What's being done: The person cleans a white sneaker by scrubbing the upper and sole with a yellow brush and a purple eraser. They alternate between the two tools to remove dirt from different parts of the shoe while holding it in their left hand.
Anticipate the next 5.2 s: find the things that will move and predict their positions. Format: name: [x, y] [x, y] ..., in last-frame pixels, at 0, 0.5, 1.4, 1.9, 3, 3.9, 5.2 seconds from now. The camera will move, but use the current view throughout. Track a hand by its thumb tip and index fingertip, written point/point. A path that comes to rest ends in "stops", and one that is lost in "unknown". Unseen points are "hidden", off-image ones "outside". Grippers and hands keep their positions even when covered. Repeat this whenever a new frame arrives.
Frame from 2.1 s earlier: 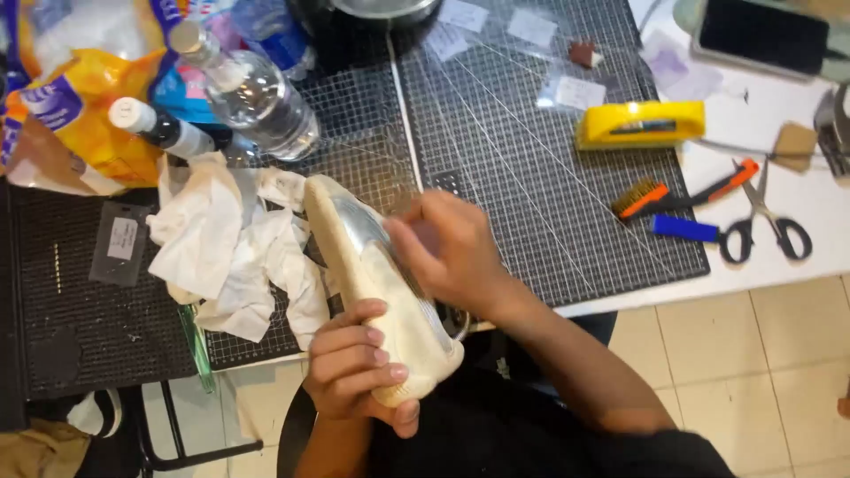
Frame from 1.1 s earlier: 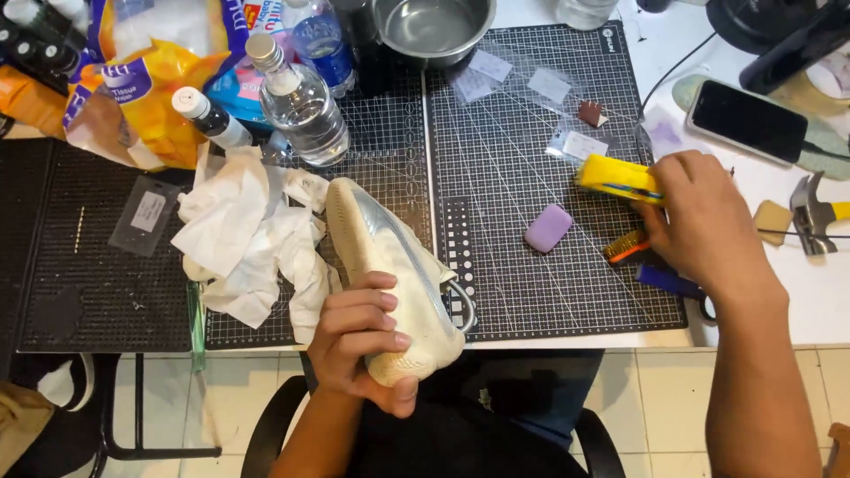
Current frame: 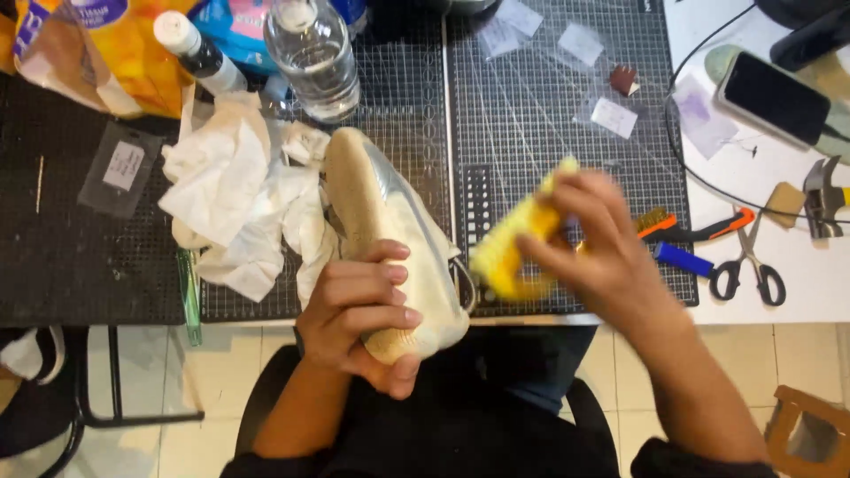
white sneaker with silver stripe: [396, 246] [398, 259] [378, 297] [348, 297] [317, 316] [264, 364] [330, 419]
yellow scrub brush: [526, 239] [471, 370] [423, 246] [493, 160] [392, 398] [637, 176] [620, 156]
left hand: [411, 354]/[414, 313] [399, 377]/[392, 327] [376, 434]/[381, 394] [279, 434]/[299, 398] [214, 456]/[250, 403] [81, 371]/[134, 343] outside
right hand: [531, 236]/[526, 230] [489, 371]/[470, 393] [439, 220]/[416, 216] [512, 182]/[495, 136] [402, 452]/[381, 366] [622, 185]/[663, 179] outside/[283, 407]

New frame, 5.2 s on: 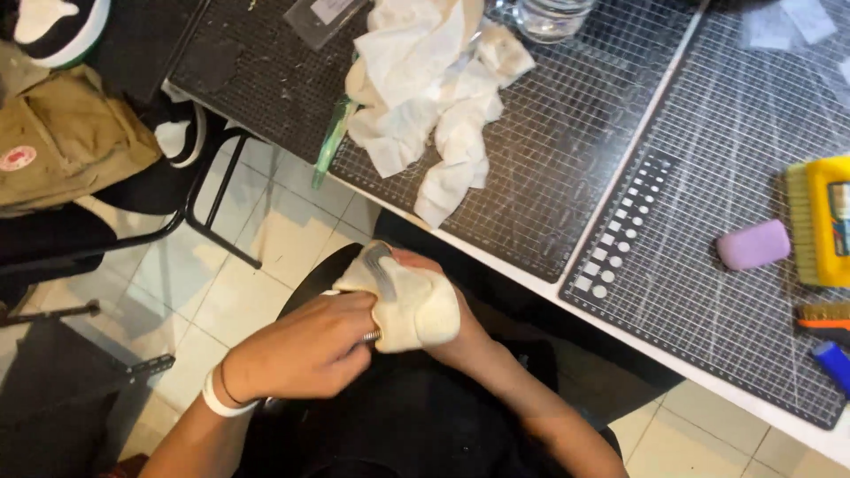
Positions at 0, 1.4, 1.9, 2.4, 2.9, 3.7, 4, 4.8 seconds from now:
white sneaker with silver stripe: [401, 303] [485, 223] [456, 240] [456, 237] [456, 232] [460, 220] [456, 219] [462, 214]
purple eraser block: [753, 244] [599, 298] [580, 265] [595, 291] [590, 268] [585, 256] [582, 255] [593, 289]
left hand: [363, 347]/[356, 348] [549, 301]/[553, 275] [537, 306]/[534, 294] [535, 319]/[531, 309] [530, 320]/[536, 303] [534, 311]/[539, 289] [535, 309]/[534, 287] [541, 296]/[542, 287]
right hand: [360, 340]/[367, 268] [651, 294]/[634, 246] [615, 236]/[597, 215] [647, 269]/[613, 232] [644, 238]/[602, 222] [647, 237]/[599, 202] [628, 240]/[595, 197] [633, 275]/[613, 237]

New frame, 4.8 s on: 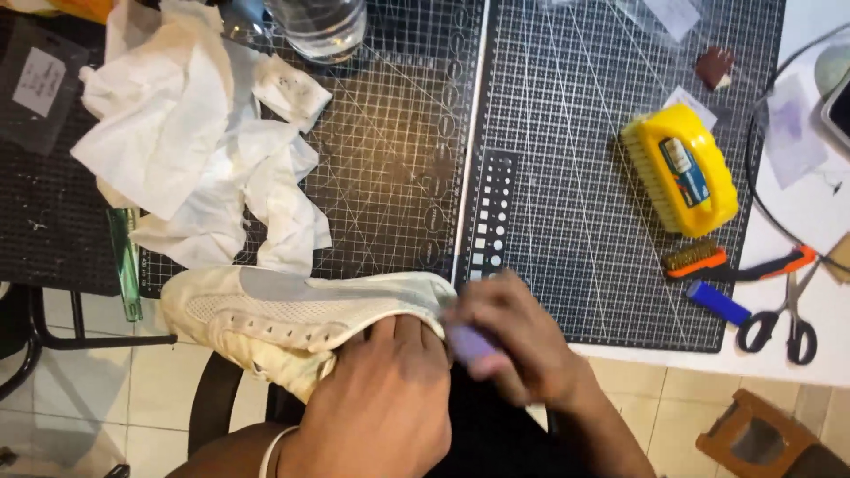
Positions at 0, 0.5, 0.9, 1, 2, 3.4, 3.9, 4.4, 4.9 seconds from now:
purple eraser block: [469, 344] [467, 343] [474, 342] [447, 317] [445, 312] [483, 345] [445, 327] [486, 347] [448, 318]
left hand: [419, 377]/[418, 363] [420, 381]/[420, 360] [421, 384]/[420, 358] [421, 385]/[421, 355] [421, 387]/[425, 348] [424, 391]/[424, 356] stops
right hand: [481, 369]/[457, 316] [483, 376]/[449, 310] [484, 371]/[452, 314] [461, 342]/[423, 285] [465, 332]/[421, 285] [499, 376]/[463, 316] [461, 351]/[417, 298] [502, 375]/[468, 318] [459, 343]/[419, 289]

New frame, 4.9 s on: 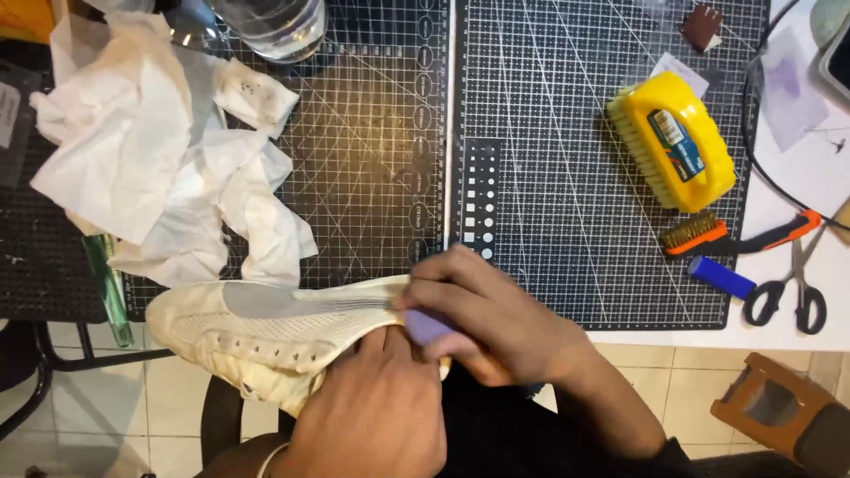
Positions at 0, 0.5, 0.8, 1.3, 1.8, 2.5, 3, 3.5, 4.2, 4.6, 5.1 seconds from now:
white sneaker with silver stripe: [287, 333] [296, 327] [299, 319] [303, 319] [304, 320] [302, 317] [301, 318] [292, 331] [304, 331] stops
purple eraser block: [429, 328] [470, 350] [477, 338] [455, 310] [474, 354] [466, 323] [473, 336] [456, 321] [477, 348] [480, 364] [455, 334]
left hand: [419, 400]/[412, 380] [419, 394]/[417, 360] [416, 381]/[415, 351] [416, 371]/[411, 358] [411, 375]/[413, 354] [416, 375]/[414, 356] [419, 374]/[413, 362] [414, 376]/[404, 372] [418, 379]/[404, 382] [414, 380]/[412, 371] [422, 389]/[417, 363]
right hand: [440, 355]/[399, 298] [479, 384]/[448, 318] [491, 369]/[460, 309] [472, 339]/[435, 281] [484, 379]/[462, 321] [484, 347]/[457, 287] [488, 364]/[465, 302] [468, 341]/[441, 282] [499, 368]/[463, 316] [489, 395]/[461, 331] [474, 359]/[430, 302]

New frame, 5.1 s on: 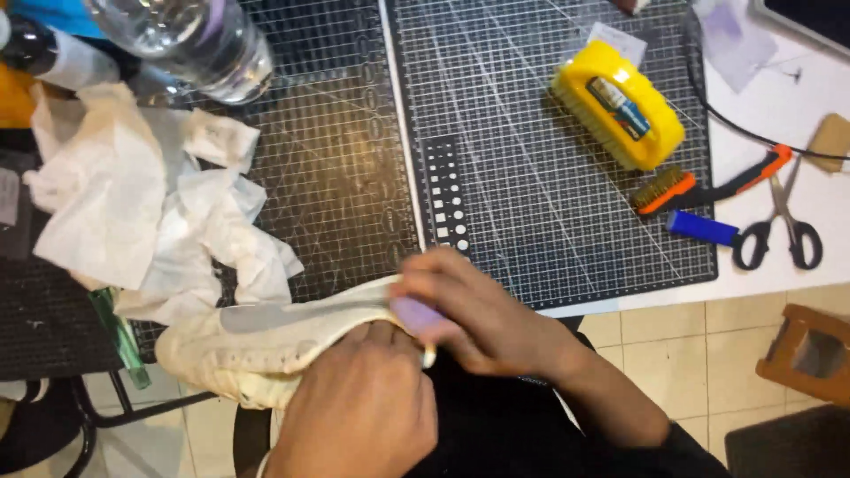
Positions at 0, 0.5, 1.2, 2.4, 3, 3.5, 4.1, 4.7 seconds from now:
white sneaker with silver stripe: [286, 343] [284, 338] [305, 324] [291, 323] [257, 358] [231, 382] [233, 358] [268, 332]
purple eraser block: [416, 315] [441, 328] [453, 302] [436, 323] [433, 373] [390, 328] [397, 322] [417, 307]
left hand: [409, 379]/[403, 355] [406, 375]/[400, 352] [408, 363]/[400, 353] [404, 359]/[395, 350] [397, 372]/[391, 377] [388, 388]/[390, 378] [376, 368]/[380, 356] [391, 358]/[392, 336]
right hand: [432, 334]/[391, 291] [450, 346]/[422, 304] [459, 318]/[441, 273] [443, 343]/[424, 294] [446, 407]/[423, 339] [398, 342]/[381, 303] [406, 333]/[387, 295] [430, 322]/[409, 277]

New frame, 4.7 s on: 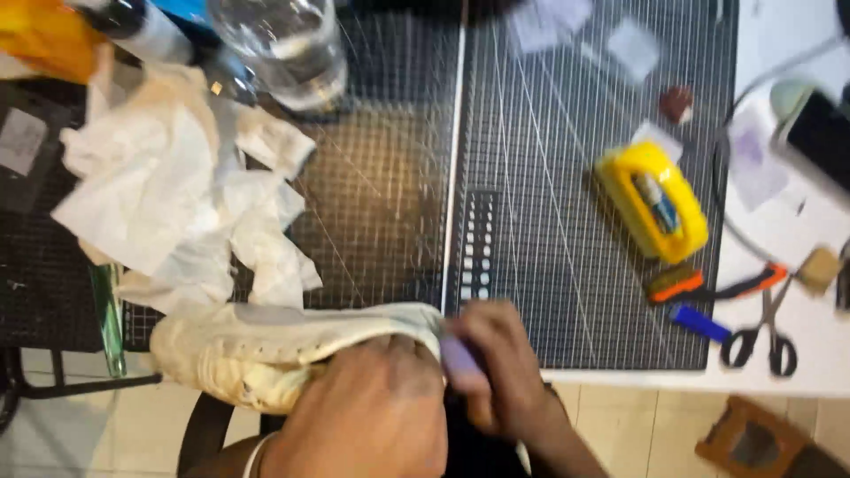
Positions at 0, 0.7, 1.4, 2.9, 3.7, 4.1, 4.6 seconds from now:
white sneaker with silver stripe: [292, 348] [293, 356] [319, 364] [307, 372] [339, 349] [359, 348] [450, 367]
purple eraser block: [460, 358] [439, 354] [470, 343] [427, 308] [523, 386] [520, 391] [507, 334]
left hand: [413, 400]/[413, 375] [437, 395]/[415, 375] [426, 403]/[426, 392] [406, 390]/[417, 402] [421, 415]/[422, 391] [414, 386]/[417, 399] [431, 353]/[412, 375]
right hand: [474, 378]/[452, 324] [460, 377]/[420, 328] [478, 362]/[449, 319] [426, 322]/[408, 288] [549, 424]/[506, 353] [530, 406]/[507, 358] [513, 345]/[498, 303]

